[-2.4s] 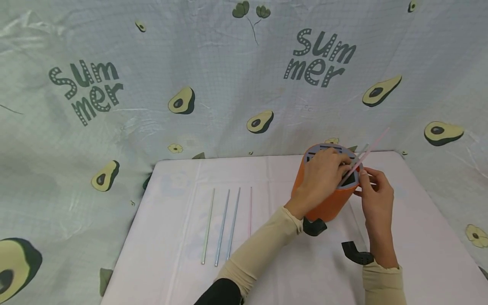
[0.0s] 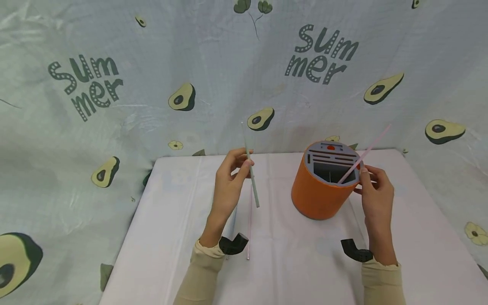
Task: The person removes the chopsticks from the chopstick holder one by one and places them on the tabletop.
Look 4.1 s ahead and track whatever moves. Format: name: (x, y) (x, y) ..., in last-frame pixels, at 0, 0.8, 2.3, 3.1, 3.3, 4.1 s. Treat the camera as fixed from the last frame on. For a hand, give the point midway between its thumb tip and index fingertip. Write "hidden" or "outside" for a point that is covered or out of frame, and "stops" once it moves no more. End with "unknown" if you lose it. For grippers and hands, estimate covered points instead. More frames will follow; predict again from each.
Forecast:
green chopstick: (250, 165) (212, 212) (201, 225) stops
left hand: (248, 157) (211, 189) (200, 212) (226, 190) (241, 181) (302, 160)

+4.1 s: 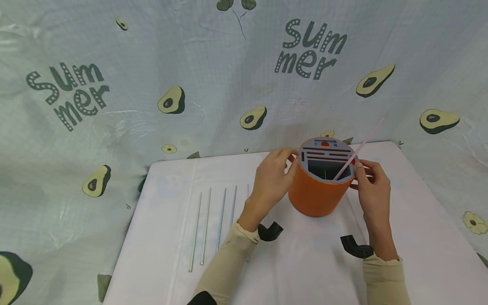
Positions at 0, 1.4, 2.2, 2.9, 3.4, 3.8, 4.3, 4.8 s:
pink chopstick: (357, 151) (357, 151) (350, 132) (334, 99) (289, 145) (271, 181) (259, 214) (257, 223)
left hand: (295, 158) (350, 159) (347, 137) (326, 121) (290, 141) (270, 174) (256, 197) (253, 210)

